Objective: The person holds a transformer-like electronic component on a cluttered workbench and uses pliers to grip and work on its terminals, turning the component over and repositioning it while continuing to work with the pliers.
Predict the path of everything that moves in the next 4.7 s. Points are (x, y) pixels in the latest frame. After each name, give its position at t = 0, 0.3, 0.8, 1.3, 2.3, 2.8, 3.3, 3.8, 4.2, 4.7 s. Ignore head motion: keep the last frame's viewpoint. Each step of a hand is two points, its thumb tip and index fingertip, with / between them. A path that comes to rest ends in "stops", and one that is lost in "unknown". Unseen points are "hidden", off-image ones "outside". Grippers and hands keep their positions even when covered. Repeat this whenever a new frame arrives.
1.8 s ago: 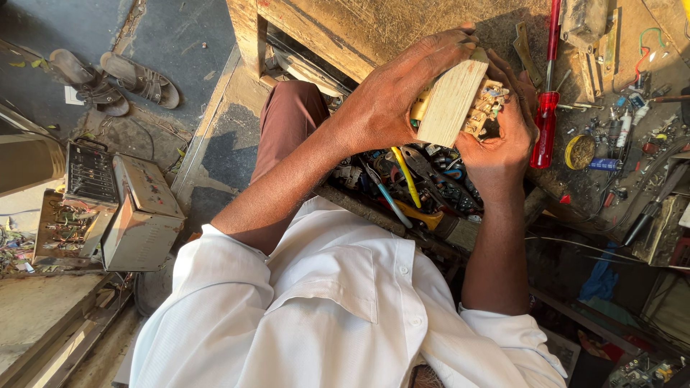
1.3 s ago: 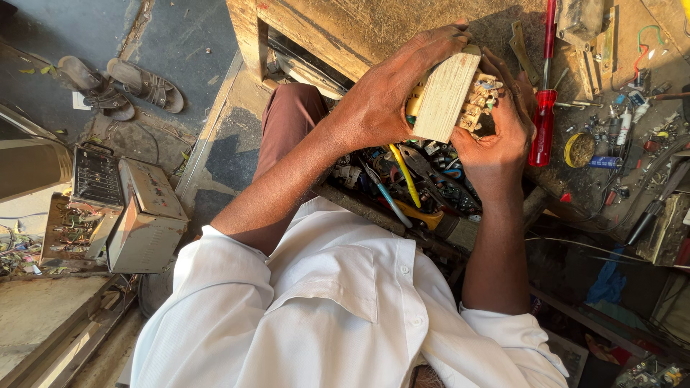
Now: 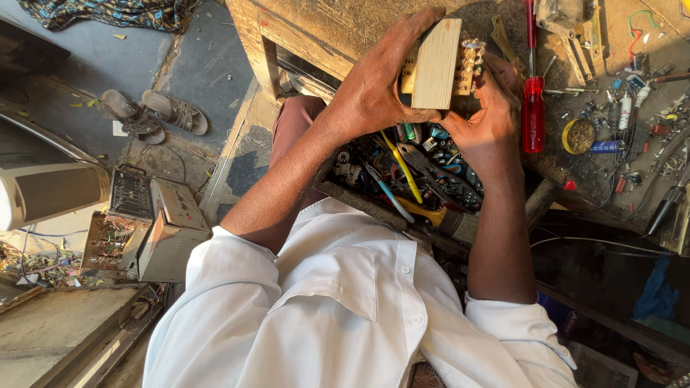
laminated-core transformer: (439, 65) (446, 52) (439, 45) (449, 45) (451, 47) (440, 54) (429, 61) (451, 71) (460, 83) (467, 84)
large metal pliers: (430, 172) (430, 172) (430, 172) (430, 172) (430, 172) (430, 172) (427, 171) (621, 291) (647, 387) (490, 177)
left hand: (438, 113)/(431, 9) (438, 108)/outside (430, 103)/outside (436, 109)/outside (436, 106)/outside unknown
right hand: (426, 105)/(451, 62) (425, 100)/(444, 71) (428, 119)/(461, 89) (463, 183)/(476, 170) (462, 182)/(476, 168) (458, 187)/(484, 168) (428, 187)/(443, 156) (523, 243)/(531, 232) (539, 275)/(541, 261) (470, 210)/(466, 201)

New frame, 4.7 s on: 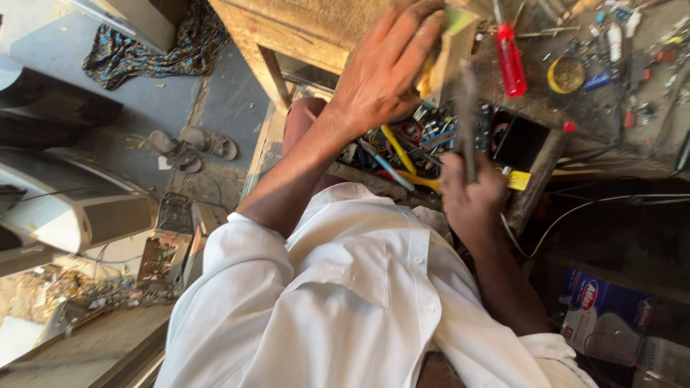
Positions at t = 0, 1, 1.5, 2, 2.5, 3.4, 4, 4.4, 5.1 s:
laminated-core transformer: (448, 52) (428, 49) (433, 50) (434, 46) (429, 37) (430, 50) (420, 30) (422, 26) (416, 27)
large metal pliers: (467, 121) (591, 188) (468, 113) (537, 166) (580, 193) (609, 302) (594, 186) (475, 105) (453, 63)
left hand: (417, 85)/(427, 12) (426, 80)/(402, 5) (431, 76)/(408, 4) (434, 75)/outside (434, 67)/outside (424, 80)/(403, 1) (428, 65)/outside (433, 58)/outside (423, 65)/outside
right hand: (476, 177)/(471, 170) (481, 175)/(473, 177) (462, 170)/(454, 181) (484, 168)/(476, 163) (470, 153)/(460, 159) (483, 173)/(471, 178) (486, 152)/(470, 159) (470, 140)/(458, 147) (456, 138)/(453, 147)

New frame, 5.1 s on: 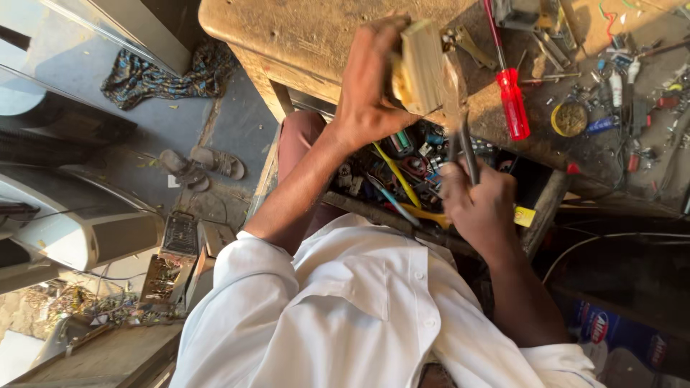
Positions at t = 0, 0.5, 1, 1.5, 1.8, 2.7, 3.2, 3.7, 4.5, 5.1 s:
laminated-core transformer: (422, 68) (419, 73) (426, 54) (415, 53) (419, 68) (447, 83) (443, 88) (445, 89) (448, 85) (453, 82)
large metal pliers: (457, 119) (615, 240) (523, 117) (492, 108) (589, 135) (469, 122) (591, 265) (572, 171) (457, 118) (459, 141)
left hand: (429, 101)/(402, 27) (432, 105)/(400, 23) (446, 94)/(404, 17) (428, 100)/(386, 14) (433, 99)/(396, 26) (440, 107)/(428, 36) (433, 113)/(426, 40) (433, 118)/(424, 41) (440, 120)/(418, 32) (444, 113)/(418, 28)
right hand: (460, 174)/(457, 182) (502, 185)/(489, 184) (481, 171)/(473, 183) (464, 161)/(459, 170) (505, 165)/(496, 170) (459, 174)/(456, 180) (480, 180)/(477, 189) (498, 180)/(488, 182) (466, 181)/(459, 185) (470, 190)/(469, 204)

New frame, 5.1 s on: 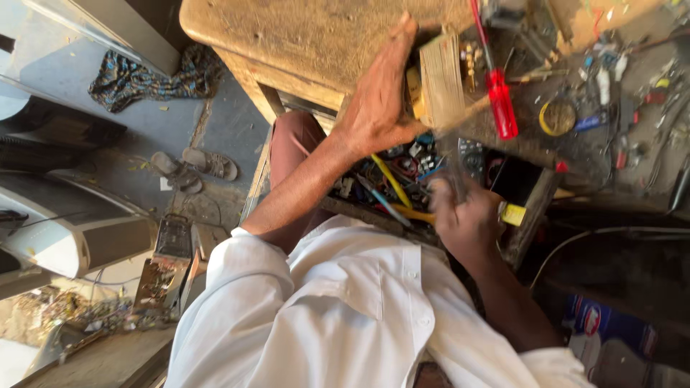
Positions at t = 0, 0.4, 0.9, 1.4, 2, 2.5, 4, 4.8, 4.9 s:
laminated-core transformer: (442, 81) (437, 75) (439, 76) (434, 71) (433, 72) (422, 50) (438, 60) (437, 78) (439, 76)
large metal pliers: (450, 140) (480, 143) (497, 170) (576, 211) (566, 195) (519, 147) (525, 157) (587, 213) (536, 184)
left hand: (434, 112)/(405, 27) (429, 117)/(399, 28) (425, 115)/(400, 25) (423, 111)/(392, 16) (423, 112)/(392, 16) (446, 87)/outside (434, 87)/(422, 18) (430, 100)/(428, 36) (435, 97)/(428, 33)
right hand: (462, 190)/(461, 203) (465, 194)/(456, 203) (464, 201)/(459, 203) (473, 194)/(464, 202) (457, 186)/(456, 192) (472, 190)/(463, 200) (472, 163)/(468, 169) (475, 187)/(468, 190) (462, 185)/(459, 192)

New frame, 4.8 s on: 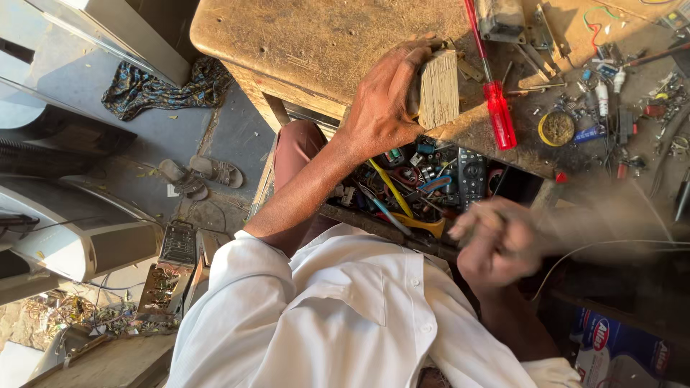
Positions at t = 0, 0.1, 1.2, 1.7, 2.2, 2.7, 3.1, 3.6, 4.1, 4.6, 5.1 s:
laminated-core transformer: (438, 89) (439, 88) (429, 91) (421, 61) (409, 40) (408, 36) (427, 62) (441, 82) (438, 93) (431, 91) (437, 96)
large metal pliers: (588, 224) (537, 194) (576, 226) (508, 150) (506, 144) (493, 140) (592, 218) (486, 132) (538, 216) (559, 192) (469, 141)
left hand: (431, 111)/(429, 49) (436, 108)/(428, 46) (435, 116)/(418, 52) (448, 88)/(403, 26) (439, 20)/outside (430, 86)/outside (436, 94)/(407, 17) (446, 111)/(426, 30) (435, 120)/(420, 44) (435, 120)/(421, 44) (434, 125)/(423, 51)
right hand: (475, 197)/(468, 199) (463, 195)/(460, 202) (471, 194)/(462, 197) (465, 193)/(455, 205) (466, 190)/(456, 200) (459, 182)/(453, 195) (481, 175)/(472, 176) (471, 191)/(469, 192) (469, 197)/(467, 201) (477, 199)/(466, 201) (457, 199)/(453, 209)

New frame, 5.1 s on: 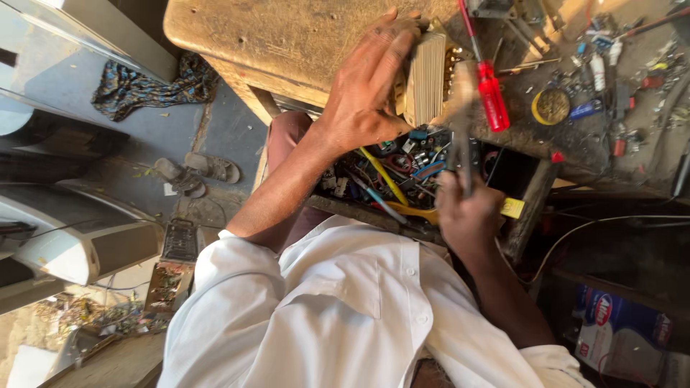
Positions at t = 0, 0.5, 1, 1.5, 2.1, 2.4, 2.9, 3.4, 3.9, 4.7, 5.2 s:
laminated-core transformer: (428, 79) (416, 66) (419, 51) (435, 70) (434, 73) (437, 80) (438, 77) (448, 83) (448, 78) (435, 71) (396, 26)
large metal pliers: (463, 124) (561, 181) (512, 103) (564, 135) (465, 112) (480, 135) (610, 247) (483, 133) (541, 253) (522, 171) (546, 151)
left hand: (427, 109)/(410, 32) (425, 102)/(403, 19) (435, 101)/(400, 8) (424, 104)/(415, 26) (426, 103)/(413, 27) (432, 101)/(419, 34) (428, 110)/(425, 33) (430, 109)/(424, 32) (419, 115)/(415, 17) (436, 108)/(392, 14) (396, 23)/outside
right hand: (453, 184)/(449, 195) (480, 180)/(472, 186) (471, 163)/(469, 166) (495, 163)/(493, 162) (462, 166)/(461, 168) (477, 169)/(474, 179) (497, 191)/(495, 190) (461, 184)/(454, 195) (461, 190)/(457, 192) (471, 180)/(470, 193) (489, 182)/(478, 192)

